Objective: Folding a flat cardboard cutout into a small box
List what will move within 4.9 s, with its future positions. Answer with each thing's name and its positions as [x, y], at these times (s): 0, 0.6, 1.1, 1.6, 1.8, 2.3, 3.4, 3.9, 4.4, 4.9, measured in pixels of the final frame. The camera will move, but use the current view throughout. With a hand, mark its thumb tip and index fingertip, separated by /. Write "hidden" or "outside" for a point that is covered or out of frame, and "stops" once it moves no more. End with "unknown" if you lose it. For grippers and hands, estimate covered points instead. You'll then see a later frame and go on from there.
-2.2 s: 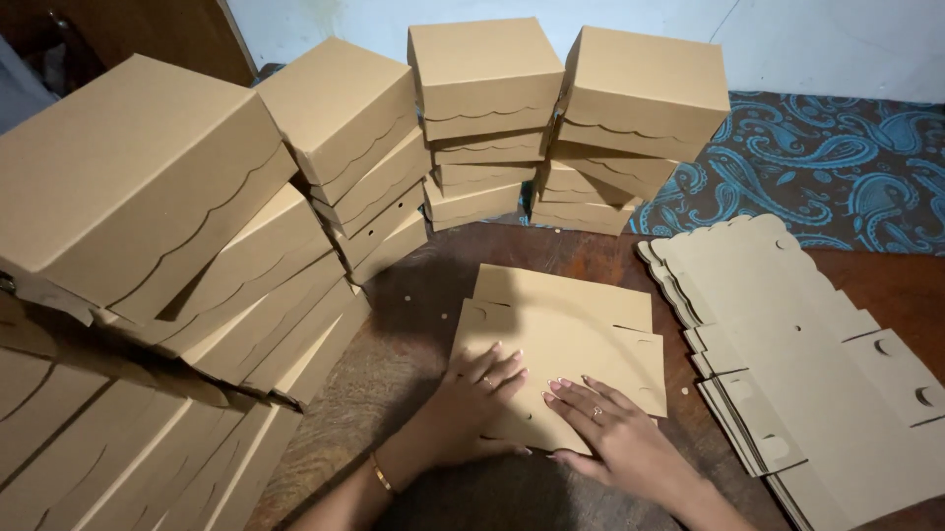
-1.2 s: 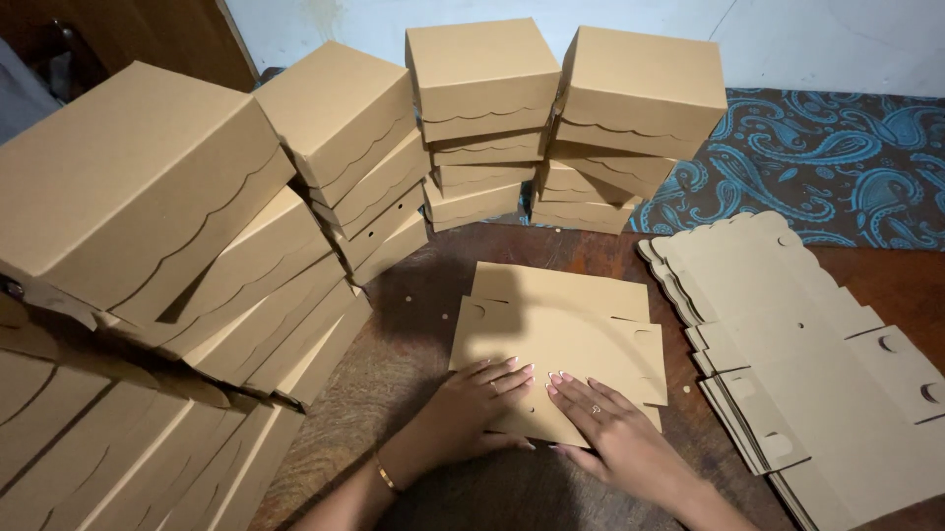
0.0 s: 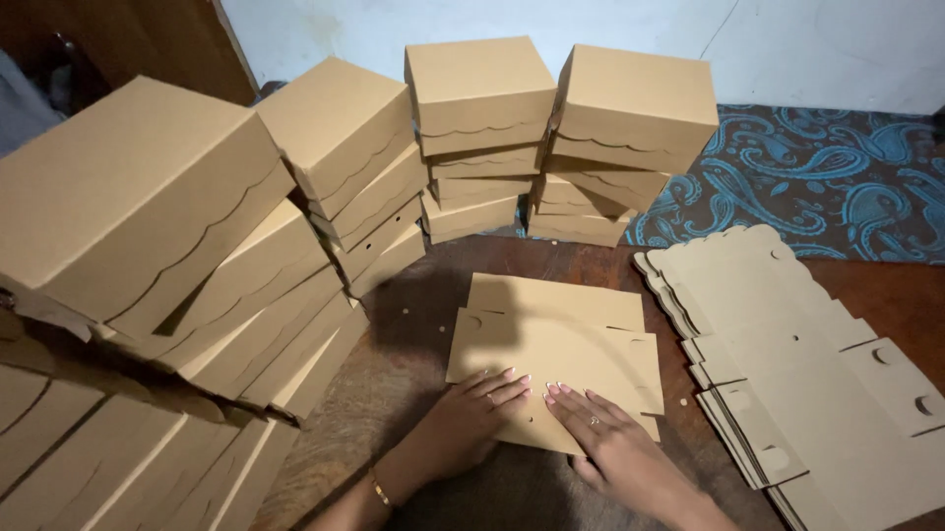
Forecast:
cardboard box cutout with scalloped edge: [555, 361] [550, 357] [669, 302] [565, 433] [567, 433] [579, 414] [562, 432] [564, 442] [563, 448] [550, 449]
left hand: [493, 430]/[525, 396] [493, 431]/[524, 395] [465, 371]/[415, 306] [466, 352]/[465, 325] [508, 416]/[502, 382] [511, 425]/[496, 361] [509, 411]/[476, 337] [514, 427]/[481, 322] [511, 442]/[484, 315] [511, 390]/[469, 301]
right hand: [577, 452]/[548, 400] [574, 453]/[546, 397] [742, 377]/[745, 404] [635, 377]/[638, 344] [587, 447]/[595, 363] [606, 407]/[594, 353] [615, 380]/[638, 316] [607, 388]/[634, 319] [598, 391]/[625, 319] [589, 408]/[594, 340]

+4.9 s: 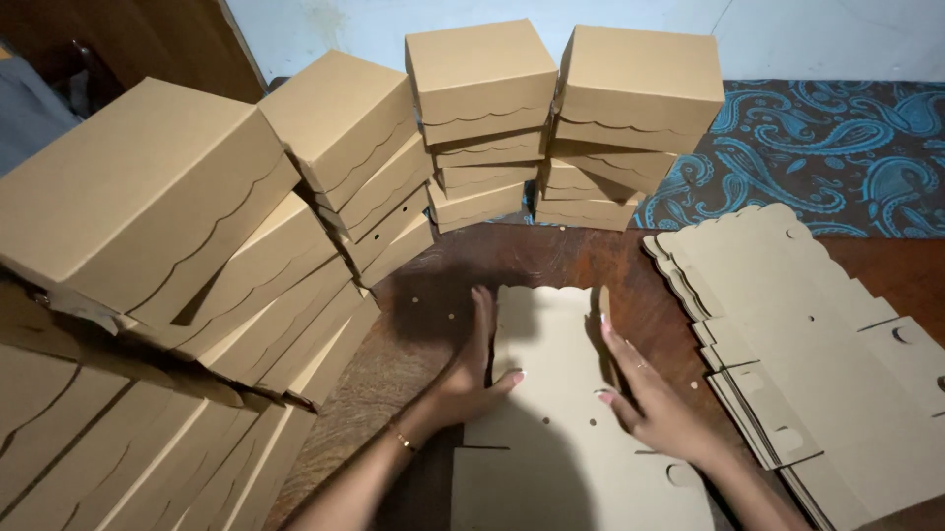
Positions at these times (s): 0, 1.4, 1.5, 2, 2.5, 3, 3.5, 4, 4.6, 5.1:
cardboard box cutout with scalloped edge: [561, 435] [569, 408] [570, 404] [567, 398] [576, 383] [581, 374] [576, 365] [574, 361] stops
left hand: [522, 377]/[479, 291] [544, 341]/[536, 294] [544, 338]/[533, 291] [535, 330]/[534, 295] [516, 322]/[501, 302] [555, 408]/[535, 337] [557, 430]/[540, 349] [558, 425]/[538, 347] [505, 377]/[486, 345] [571, 446]/[573, 400]
right hand: [600, 395]/[604, 328] [634, 352]/[640, 349] [643, 347]/[648, 348] [629, 374]/[640, 336] [565, 421]/[577, 351] [566, 414]/[581, 350] [650, 370]/[659, 348] [654, 370]/[654, 392] [594, 425]/[608, 415] [594, 423]/[607, 410]

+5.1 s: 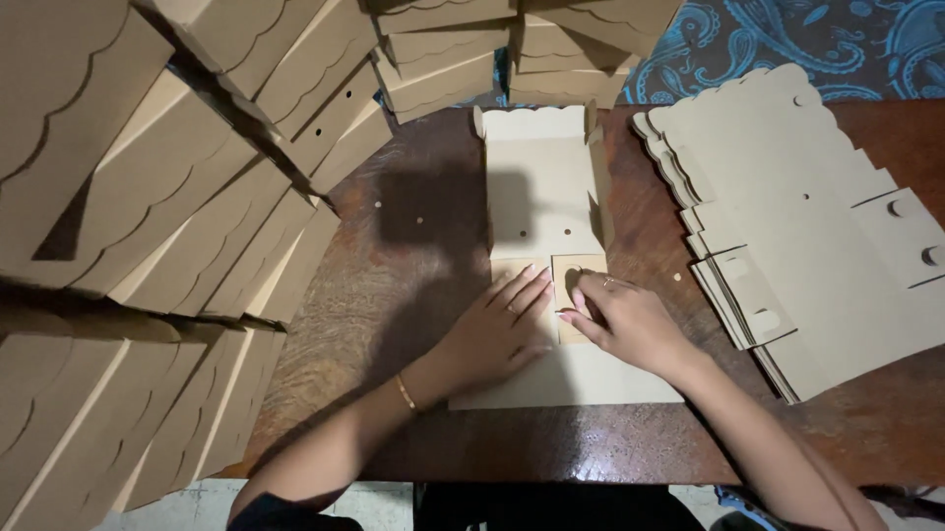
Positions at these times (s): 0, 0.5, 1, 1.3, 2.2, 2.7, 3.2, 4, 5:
cardboard box cutout with scalloped edge: [546, 260] [546, 256] [544, 257] [544, 256] [552, 257] [547, 260] [546, 259] [536, 333] [530, 333]
left hand: [548, 344]/[550, 299] [550, 360]/[553, 289] [546, 357]/[546, 284] [536, 352]/[546, 296] [548, 378]/[536, 283] [562, 380]/[566, 303] [561, 381]/[567, 309] [489, 260]/[480, 219] [468, 259]/[471, 196]
right hand: [571, 320]/[585, 306] [579, 325]/[592, 308] [613, 354]/[622, 363] [593, 397]/[592, 383] [584, 397]/[596, 389] [568, 360]/[579, 368] [578, 344]/[570, 349] [604, 250]/[614, 215] [606, 255]/[621, 195]

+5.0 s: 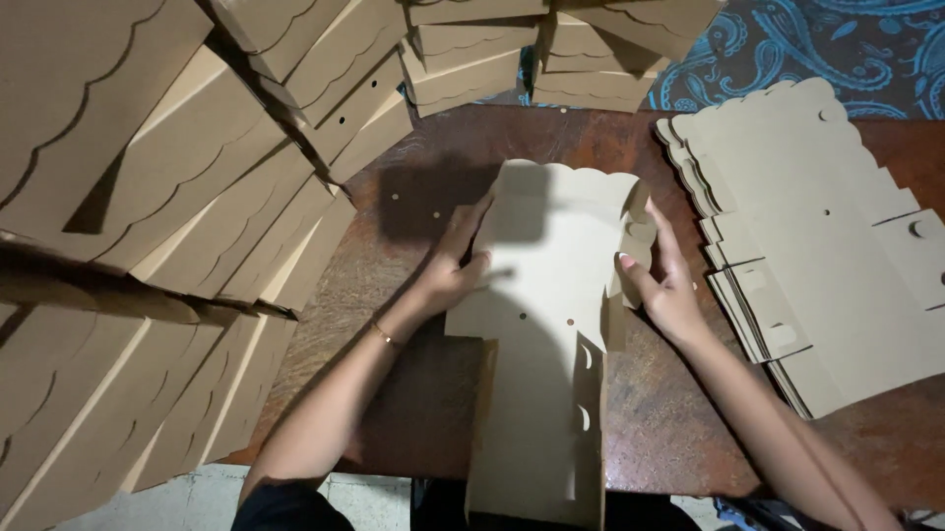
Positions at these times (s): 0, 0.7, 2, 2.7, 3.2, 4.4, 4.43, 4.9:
left hand: [487, 257]/[494, 194] [604, 194]/[618, 140] [611, 226]/[634, 202] [607, 227]/[636, 202] [601, 240]/[621, 218] [596, 205]/[584, 188] [592, 194]/[576, 175] [514, 206]/[508, 183]
right hand: [627, 261]/[647, 201] [622, 237]/[640, 181] [639, 218]/[635, 225] [635, 215]/[632, 215] [631, 215]/[633, 195] [644, 211]/[639, 191] [650, 207]/[644, 189] [604, 196]/[603, 188]

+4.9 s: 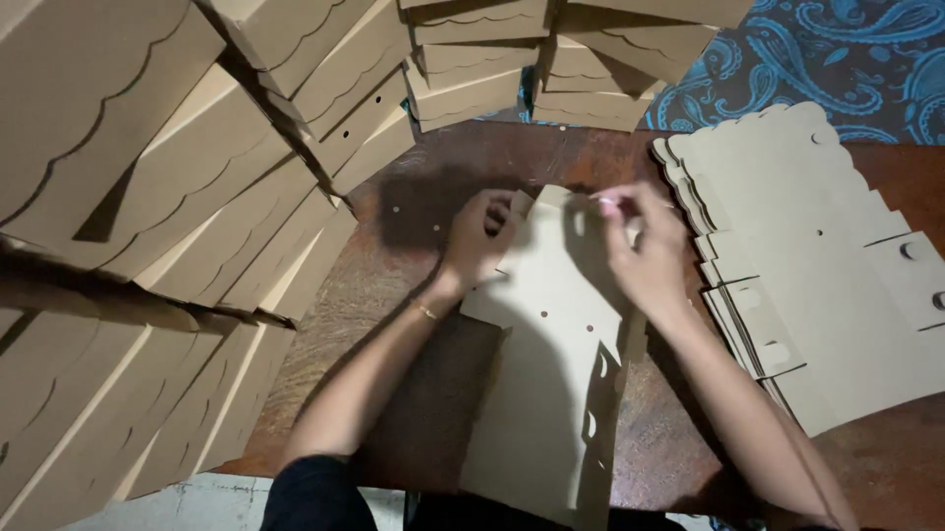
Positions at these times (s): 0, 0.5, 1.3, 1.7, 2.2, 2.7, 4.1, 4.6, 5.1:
cardboard box cutout with scalloped edge: [560, 342] [551, 342] [592, 327] [591, 332] [590, 335] [592, 336] [548, 262] stops
left hand: [514, 219]/[509, 196] [511, 213]/[513, 209] [507, 211]/[508, 215] [512, 214]/[501, 224] [515, 207]/[501, 217] [507, 212]/[495, 222] [597, 259]/[603, 238] [600, 295]/[607, 271] [597, 292]/[607, 275]
right hand: [603, 211]/[601, 203] [532, 209]/[544, 210] [523, 211]/[522, 218] [530, 206]/[514, 223] [532, 210]/[518, 224] [562, 228]/[558, 219] [639, 286]/[642, 283] [640, 279]/[630, 282] [629, 281]/[619, 290]

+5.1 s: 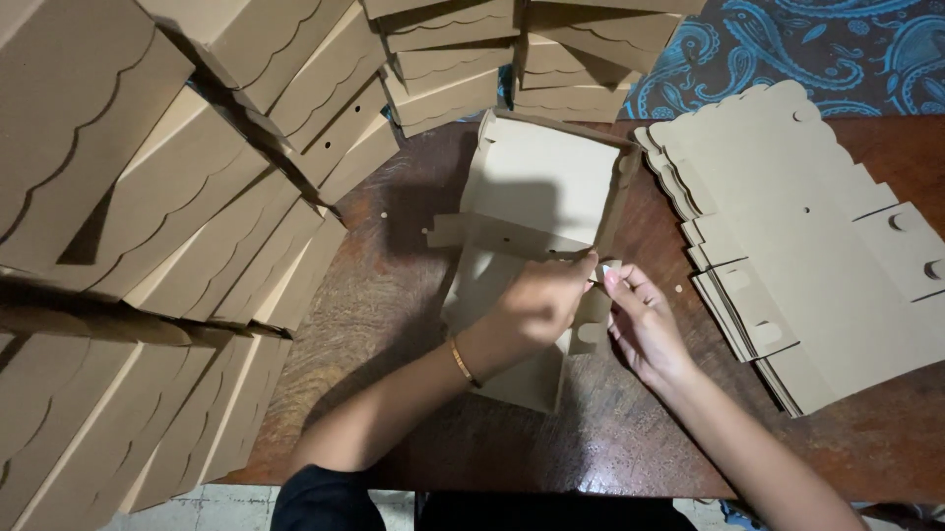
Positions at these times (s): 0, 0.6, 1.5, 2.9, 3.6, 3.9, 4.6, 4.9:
cardboard box cutout with scalloped edge: [529, 263] [530, 252] [552, 270] [585, 295] [625, 277] [636, 258] [612, 275] [609, 275]
left hand: [582, 283]/[591, 266] [580, 310]/[613, 277] [602, 372]/[601, 314] [532, 321]/[526, 262] [527, 335]/[538, 299] [526, 309]/[521, 286] [519, 300]/[520, 295] [518, 299]/[521, 297]
right hand: [609, 270]/[601, 280] [627, 274]/[615, 281] [616, 278]/[631, 266] [526, 241]/[534, 265] [592, 221]/[596, 252] [586, 251]/[580, 275] [546, 294]/[552, 317] [546, 297]/[547, 320]

